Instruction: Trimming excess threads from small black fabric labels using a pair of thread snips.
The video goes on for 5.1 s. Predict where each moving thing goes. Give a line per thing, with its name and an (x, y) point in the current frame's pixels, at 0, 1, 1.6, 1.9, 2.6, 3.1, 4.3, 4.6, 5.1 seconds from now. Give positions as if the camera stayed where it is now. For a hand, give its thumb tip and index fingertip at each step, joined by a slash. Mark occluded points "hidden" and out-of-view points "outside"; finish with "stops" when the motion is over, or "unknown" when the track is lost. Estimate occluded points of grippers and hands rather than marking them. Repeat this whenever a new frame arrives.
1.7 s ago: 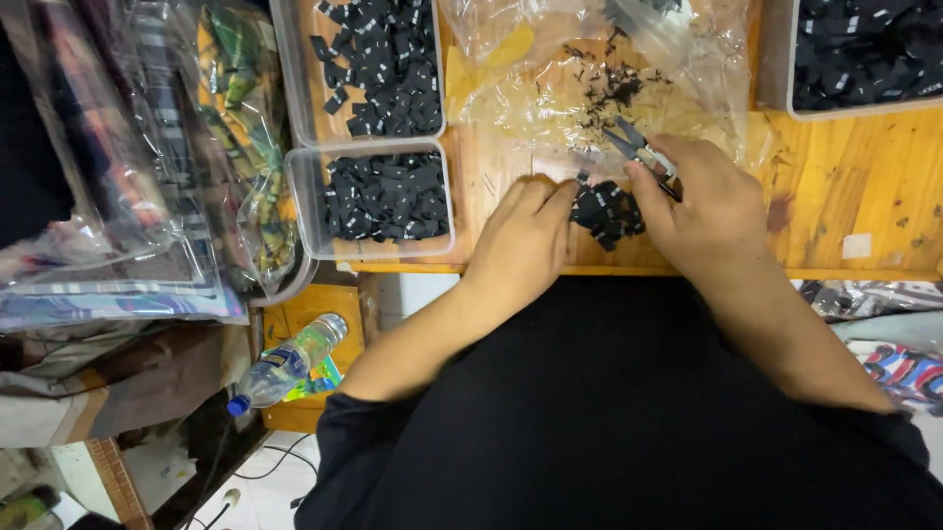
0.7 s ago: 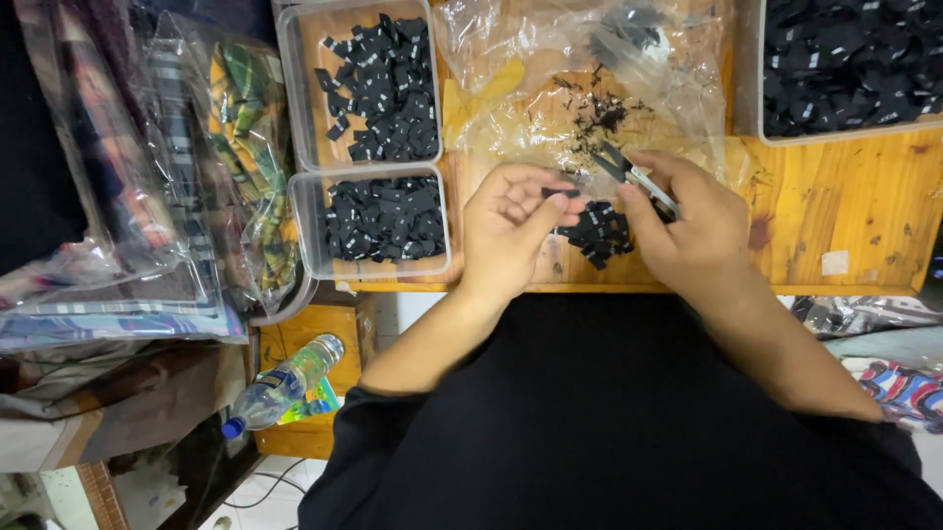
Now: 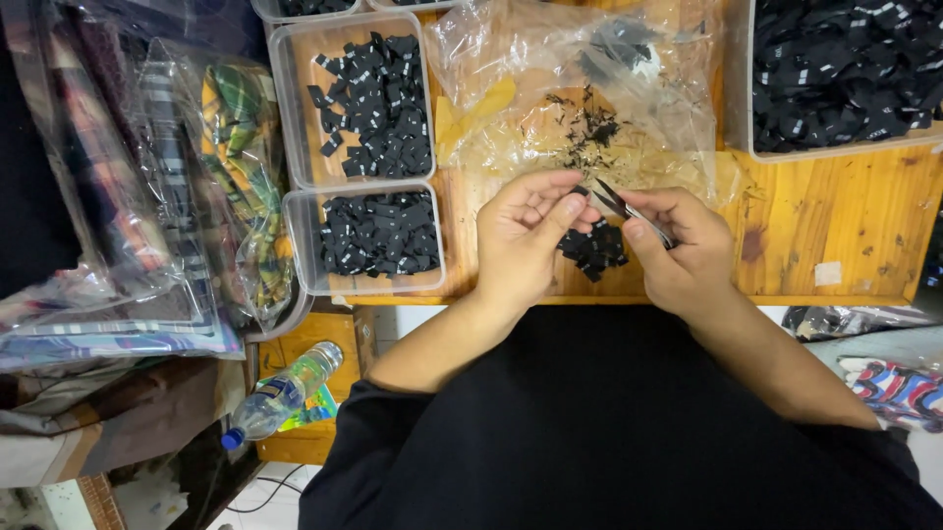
black and silver thread snips: (631, 212) (632, 217) (628, 217) (628, 217) (629, 219) (630, 221) (647, 196) stops
left hand: (579, 197)/(576, 177) (588, 203)/(587, 189) (581, 203)/(585, 192) (583, 204)/(584, 194) (583, 206)/(587, 195) (584, 211)/(585, 199) (563, 192)/(585, 176) (582, 196)/(580, 183) (585, 202)/(576, 185)
right hand: (631, 214)/(625, 191) (624, 218)/(622, 193) (622, 218)/(620, 195) (622, 218)/(618, 196) (620, 217)/(618, 199) (617, 219)/(615, 201) (651, 195)/(645, 170) stops

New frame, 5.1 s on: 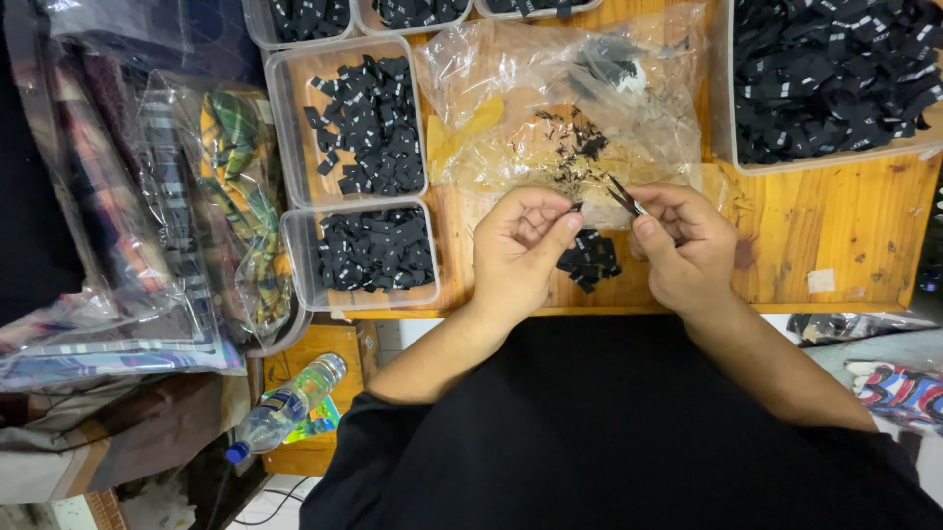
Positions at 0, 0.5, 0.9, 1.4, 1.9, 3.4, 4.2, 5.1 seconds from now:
black and silver thread snips: (635, 206) (634, 207) (627, 212) (617, 216) (610, 220) stops
left hand: (571, 215)/(562, 199) (566, 208)/(564, 195) (553, 206)/(541, 199) (567, 207)/(565, 186) (561, 202)/(557, 191) (563, 202)/(568, 193) (567, 203)/(571, 197) (568, 210)/(571, 202)
right hand: (641, 212)/(637, 187) (644, 213)/(633, 188) (632, 218)/(626, 190) (624, 220)/(615, 192) (610, 220)/(601, 193) (602, 215)/(596, 190) (602, 217)/(597, 194) (605, 219)/(603, 198)

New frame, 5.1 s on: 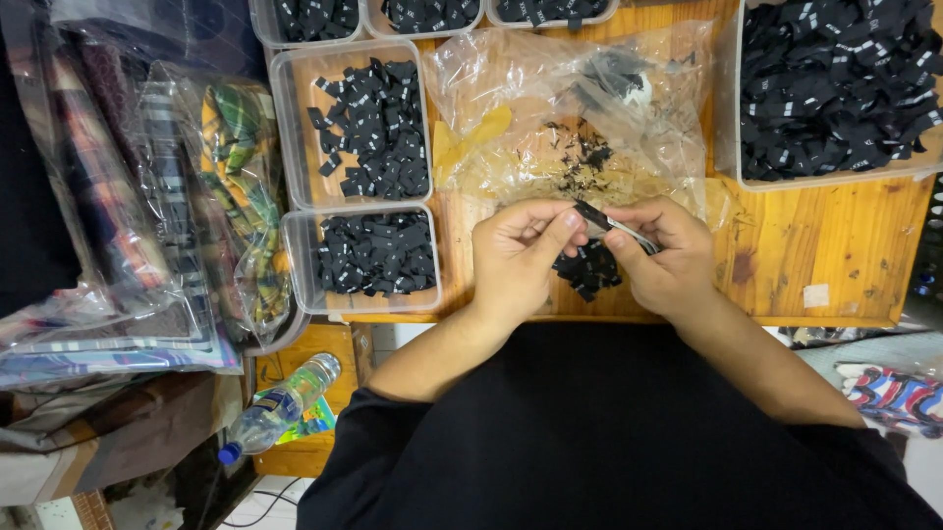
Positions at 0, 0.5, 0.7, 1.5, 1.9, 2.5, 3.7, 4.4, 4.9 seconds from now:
black and silver thread snips: (613, 225) (613, 226) (613, 226) (613, 225) (616, 224) (634, 217) outside outside outside
left hand: (575, 215)/(578, 207) (576, 215)/(580, 212) (577, 215)/(579, 210) (578, 218)/(581, 213) (577, 219)/(580, 211) (557, 225)/(580, 202) (601, 241)/(604, 217) (586, 233)/(592, 212) (588, 231)/(591, 211)
right hand: (611, 225)/(610, 203) (608, 228)/(610, 208) (613, 229)/(613, 210) (611, 227)/(610, 208) (614, 222)/(612, 206) (616, 216)/(623, 187) outside/(933, 99) outside outside

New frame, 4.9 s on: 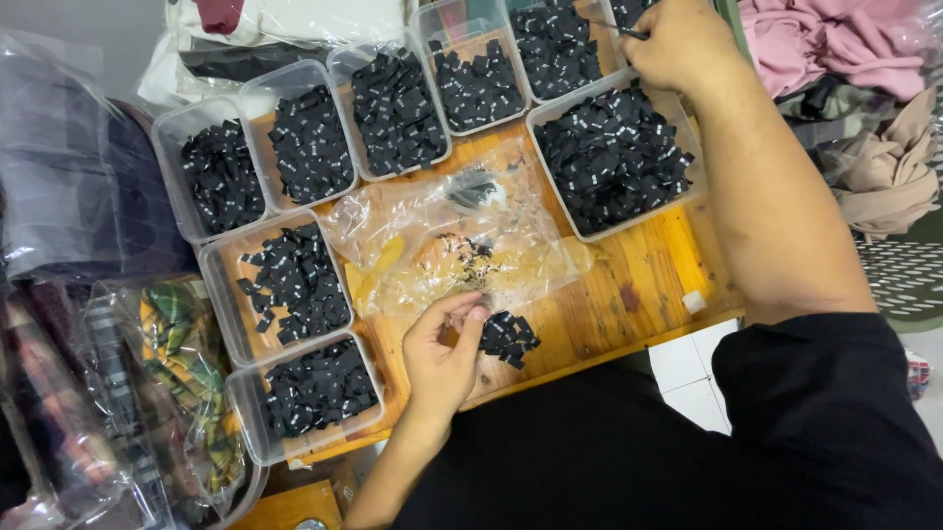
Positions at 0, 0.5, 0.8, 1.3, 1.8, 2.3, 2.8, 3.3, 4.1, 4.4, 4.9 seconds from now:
black and silver thread snips: (629, 31) (609, 131) (592, 214) (554, 312) (546, 312) (538, 310) (521, 302) (521, 294) (548, 279) (552, 278) (546, 283)
small black fabric label: hidden hidden hidden hidden hidden hidden (485, 320) (491, 312) (513, 298) (518, 297) (510, 301)
small black fabric label: hidden hidden hidden (473, 346) (470, 337) (466, 327) (457, 297) (457, 297) (477, 284) hidden hidden
left hand: (483, 311)/(480, 295) (470, 307)/(470, 294) (480, 337)/(480, 339) (468, 356)/(470, 340) (470, 350)/(470, 353) (462, 339)/(464, 333) (468, 330)/(472, 326) (477, 322)/(484, 318) (480, 299)/(471, 299) (476, 304)/(478, 305) (486, 340)/(486, 336)
right hand: (625, 43)/(633, 54) (634, 23)/(658, 44) (566, 222)/(578, 219) (537, 334)/(529, 315) (532, 335)/(523, 320) (522, 329)/(511, 320) (501, 322)/(496, 312) (500, 311)/(501, 305) (522, 293)/(522, 291) stops

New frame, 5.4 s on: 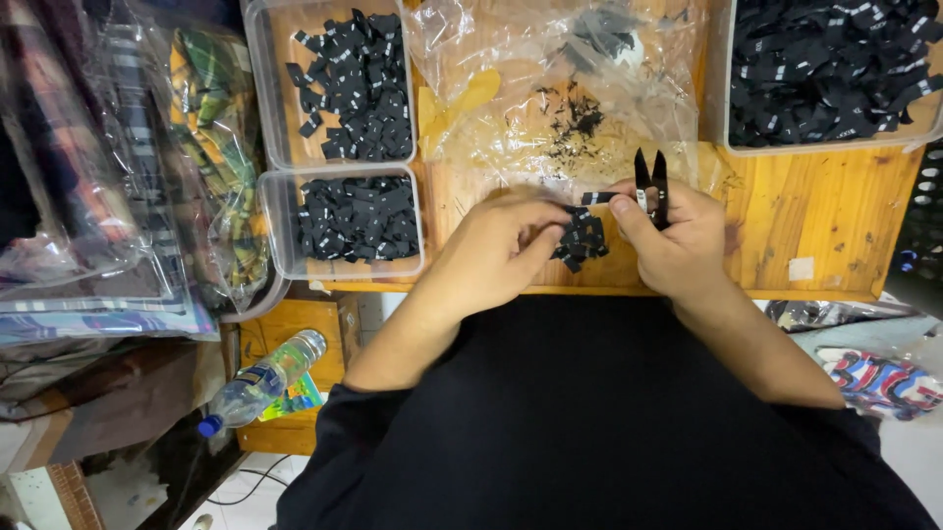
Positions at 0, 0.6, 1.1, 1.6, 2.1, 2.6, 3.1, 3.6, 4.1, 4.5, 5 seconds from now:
black and silver thread snips: (651, 191) (647, 192) (648, 182) (634, 196) (604, 199) (599, 203) (600, 209) (595, 206) stops
small black fabric label: (597, 199) (588, 191) (584, 202) (566, 191) (560, 179) (565, 179) stops
left hand: (562, 224)/(576, 216) (574, 196)/(577, 178) (573, 203)/(587, 176) (567, 195)/(570, 178) (564, 180)/(572, 162) (561, 183)/(568, 171) (564, 187)/(571, 182) stops
right hand: (614, 196)/(614, 190) (610, 196)/(603, 183) (605, 197)/(603, 195) (663, 182)/(605, 186) (608, 206)/(584, 204) (601, 213)/(597, 197) (601, 214)/(601, 197) (599, 215)/(597, 202) (601, 215)/(599, 203) (599, 215)/(597, 203) (596, 208)/(597, 198)

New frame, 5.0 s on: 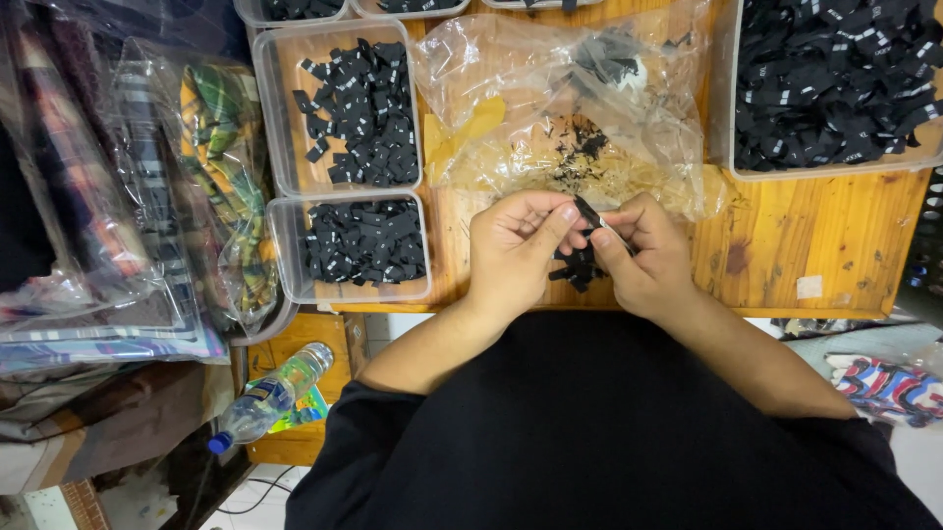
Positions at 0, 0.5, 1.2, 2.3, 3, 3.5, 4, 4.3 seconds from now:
black and silver thread snips: (600, 224) (603, 224) (606, 226) (612, 217) (637, 220) (629, 222) (646, 214) (646, 212)
small black fabric label: (575, 203) (579, 203) (582, 208) (578, 202) (584, 225) (591, 214) (593, 207) (597, 213)
left hand: (571, 206)/(576, 202) (575, 204)/(579, 203) (579, 214)/(586, 212) (578, 209)/(583, 196) (595, 231)/(594, 218) (596, 222)/(594, 210) (589, 213)/(590, 199) (594, 221)/(601, 205)
right hand: (601, 229)/(602, 218) (603, 229)/(603, 221) (607, 232)/(607, 224) (617, 223)/(615, 211) (605, 221)/(609, 214) (598, 224)/(600, 217) (617, 212)/(615, 202) (613, 212)/(615, 198)

